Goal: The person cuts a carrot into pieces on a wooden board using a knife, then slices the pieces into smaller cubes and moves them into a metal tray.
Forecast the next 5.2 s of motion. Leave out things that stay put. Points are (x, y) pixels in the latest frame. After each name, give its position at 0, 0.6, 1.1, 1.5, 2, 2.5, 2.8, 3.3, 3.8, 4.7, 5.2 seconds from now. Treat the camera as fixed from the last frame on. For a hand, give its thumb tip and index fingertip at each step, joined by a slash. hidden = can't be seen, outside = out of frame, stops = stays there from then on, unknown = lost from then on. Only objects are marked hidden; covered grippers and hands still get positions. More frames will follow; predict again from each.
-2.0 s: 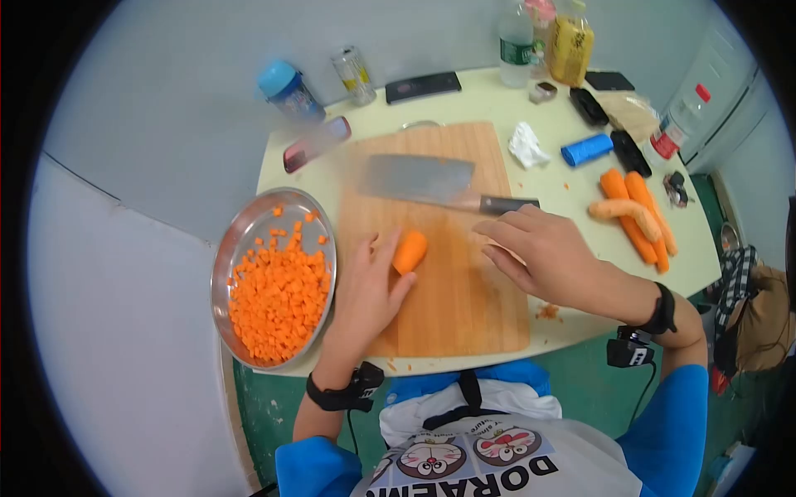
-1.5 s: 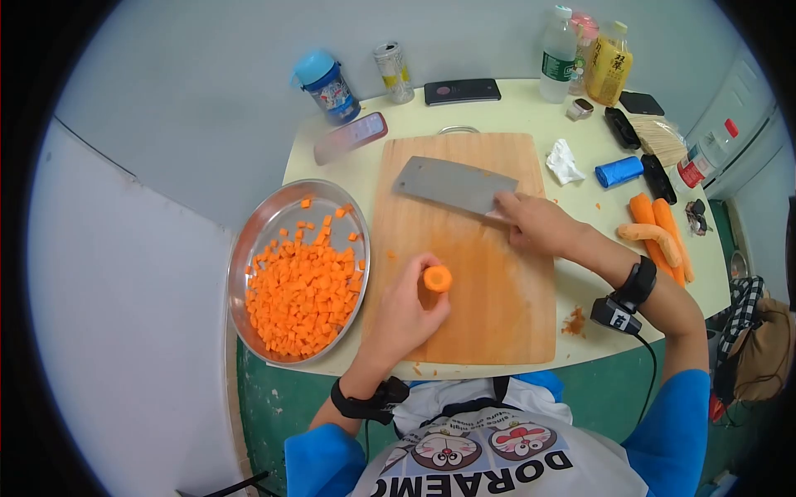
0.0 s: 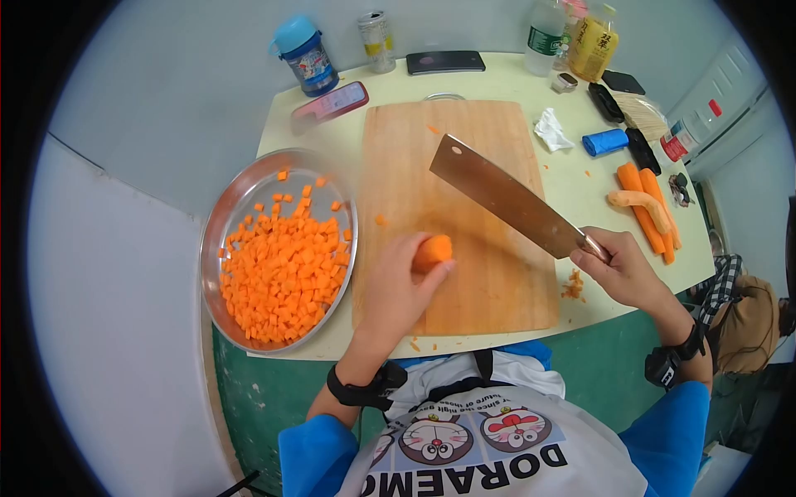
steel cleaver: (512, 201) (515, 208) (468, 251) (449, 248) (449, 245) (448, 241) (446, 239) (445, 239) (442, 239) (445, 242) (455, 245)
left hand: (450, 267)/(431, 234) (457, 279)/(434, 243) (388, 175)/(391, 166) (400, 179)/(415, 191) (400, 184)/(414, 205) (398, 187)/(411, 214) (399, 186)/(411, 210) (399, 187)/(411, 214) (399, 189)/(412, 214) (397, 202)/(413, 221) (395, 211)/(410, 228)
right hand: (575, 254)/(581, 259) (576, 263)/(580, 262) (555, 294)/(544, 274) (550, 293)/(538, 274) (548, 290)/(537, 272) (549, 286)/(539, 272) (547, 286)/(538, 272) (547, 285)/(539, 272) (545, 281)/(537, 272) (540, 278)/(534, 270) (540, 288)/(538, 279)

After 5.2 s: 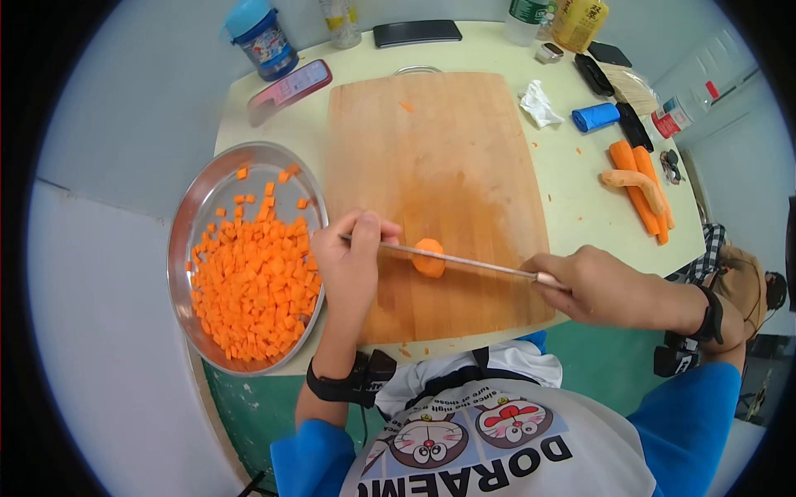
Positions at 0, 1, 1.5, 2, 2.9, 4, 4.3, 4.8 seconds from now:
steel cleaver: (450, 260) (453, 256) (448, 257) (449, 256) (517, 193) (503, 226) stops
peeled carrot chunk: (429, 258) (429, 258) (429, 258) (429, 258) (423, 298) (427, 281) (425, 285) (391, 265)
left hand: (370, 213)/(389, 231) (371, 210)/(394, 228) (371, 215)/(392, 230) (372, 218)/(390, 230) (431, 294)/(413, 270) (408, 286)/(399, 252) (435, 303)/(420, 255) (396, 269)/(384, 239)
right hand: (542, 291)/(539, 280) (546, 289)/(536, 276) (540, 287)/(530, 275) (534, 285)/(526, 275) (591, 265)/(597, 265) (578, 291)/(573, 277) stops

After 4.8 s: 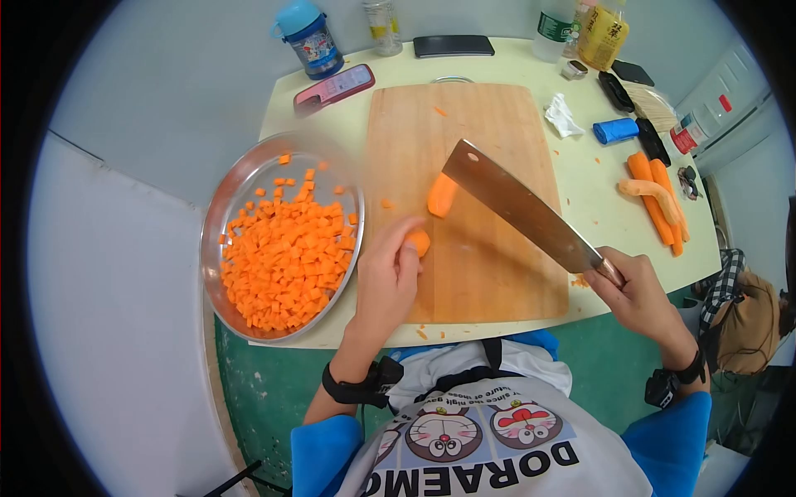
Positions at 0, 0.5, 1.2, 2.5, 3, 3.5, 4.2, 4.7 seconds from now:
steel cleaver: (525, 212) (529, 206) (494, 228) (465, 249) stops
left hand: (423, 248)/(414, 221) (444, 256)/(429, 233) (431, 249)/(417, 242) (336, 197)/(335, 184) (391, 173)/(420, 183) (389, 183)/(419, 173) (392, 189)/(420, 178) (392, 198)/(423, 187)
right hand: (589, 276)/(587, 267) (592, 270)/(592, 266) (570, 293)/(565, 280) (556, 302)/(546, 286) (557, 299)/(549, 281) (558, 292)/(549, 277) (553, 287)/(547, 277) (549, 286)/(544, 277)

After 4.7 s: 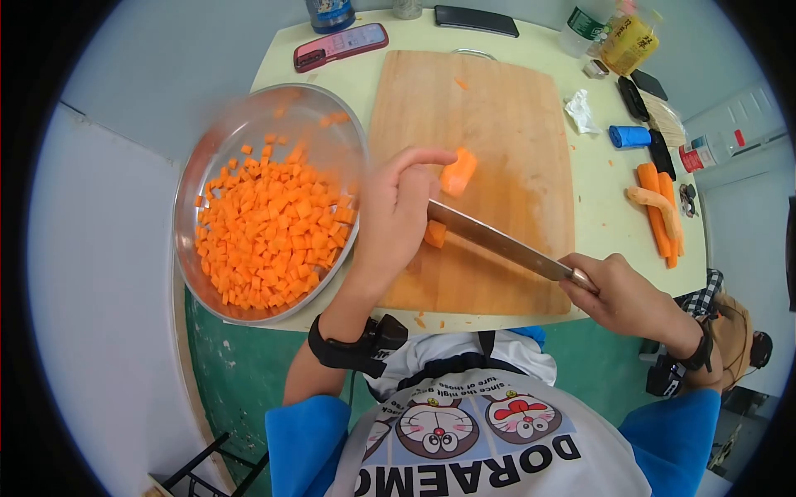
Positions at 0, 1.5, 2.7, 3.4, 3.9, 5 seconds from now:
steel cleaver: (485, 236) (555, 209) (543, 214) (558, 211) (542, 216) (496, 253)
left hand: (414, 171)/(449, 164) (449, 236)/(431, 229) (429, 245)/(411, 221) (439, 238)/(416, 222) (448, 249)/(418, 224) (414, 160)/(447, 170)
right hand: (569, 288)/(563, 277) (611, 288)/(612, 278) (605, 288)/(607, 284) (614, 287)/(617, 283) (604, 290)/(605, 277) (594, 311)/(588, 292)

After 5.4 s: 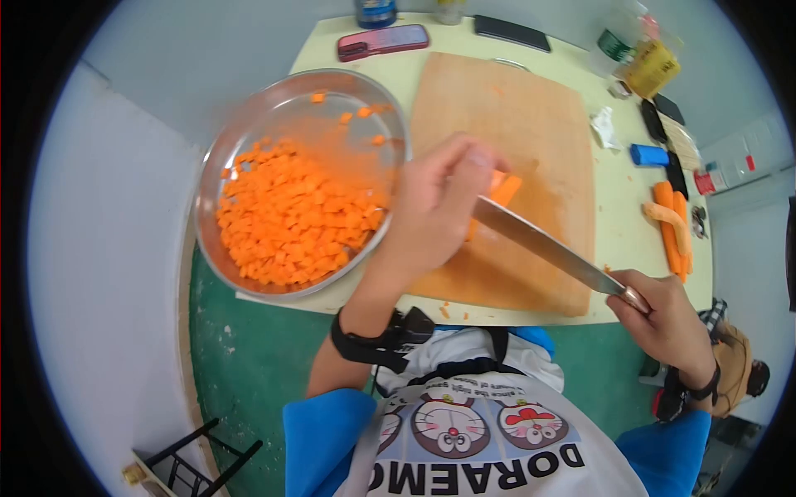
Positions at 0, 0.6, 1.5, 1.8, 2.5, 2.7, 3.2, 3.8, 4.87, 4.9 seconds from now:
steel cleaver: (535, 241) (555, 218) (578, 230) (549, 253) (531, 274) (533, 275) (531, 272) (514, 282) stops
peeled carrot chunk: (470, 230) (470, 230) (479, 248) (472, 250) (472, 253) (470, 253) (472, 252) (454, 267) (471, 254) (473, 252)
left hand: (485, 145)/(504, 169) (391, 128)/(416, 121) (468, 256)/(459, 217) (470, 266)/(461, 243) (464, 263)/(462, 243) (464, 267)/(459, 248) (461, 266)/(460, 251) (456, 273)/(451, 262) (462, 269)/(459, 250) (462, 268)/(459, 249)
right hand: (616, 305)/(612, 288) (629, 296)/(628, 281) (634, 301)/(633, 288) (609, 312)/(604, 296) (593, 324)/(587, 308) (594, 323)/(590, 306) (601, 319)/(593, 296) (591, 333)/(585, 304) (591, 332)/(586, 312) (591, 331)/(586, 312)

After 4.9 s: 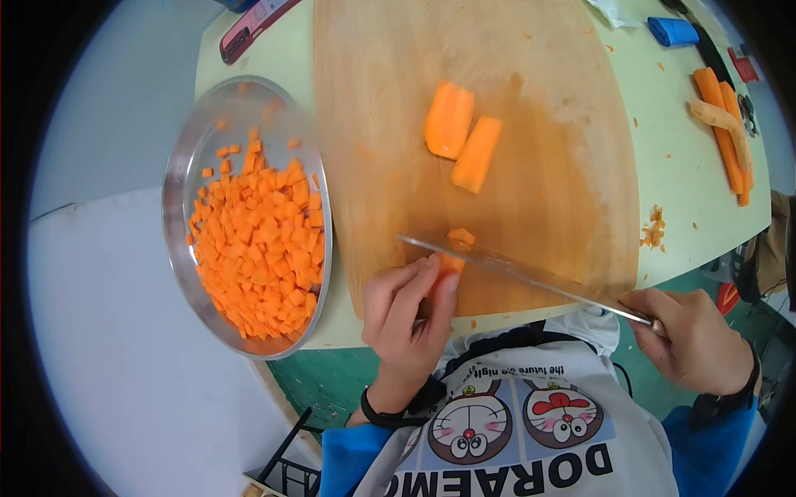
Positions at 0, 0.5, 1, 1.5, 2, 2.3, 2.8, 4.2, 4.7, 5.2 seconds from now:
steel cleaver: (527, 277) (522, 269) (494, 288) (479, 291) (461, 291) (464, 292) (461, 298) (477, 250) (473, 308) (494, 305)
peeled carrot chunk: (451, 261) (453, 258) (442, 283) hidden hidden hidden hidden (447, 274) hidden hidden
left hand: (448, 277)/(432, 261) (450, 278)/(434, 262) (441, 291)/(428, 275) (442, 290)/(432, 280) (439, 294)/(431, 278) (439, 294)/(431, 279) (439, 296)/(431, 278) (445, 292)/(431, 277) (443, 303)/(425, 289) (443, 302)/(427, 290)
right hand: (637, 335)/(631, 309) (624, 329)/(630, 314) (619, 353)/(622, 337) (601, 345)/(609, 329) (589, 349)/(606, 328) (590, 351)/(609, 329) (589, 358)/(607, 334) (604, 341)/(607, 323) (598, 366)/(607, 349) (616, 358)/(619, 336)

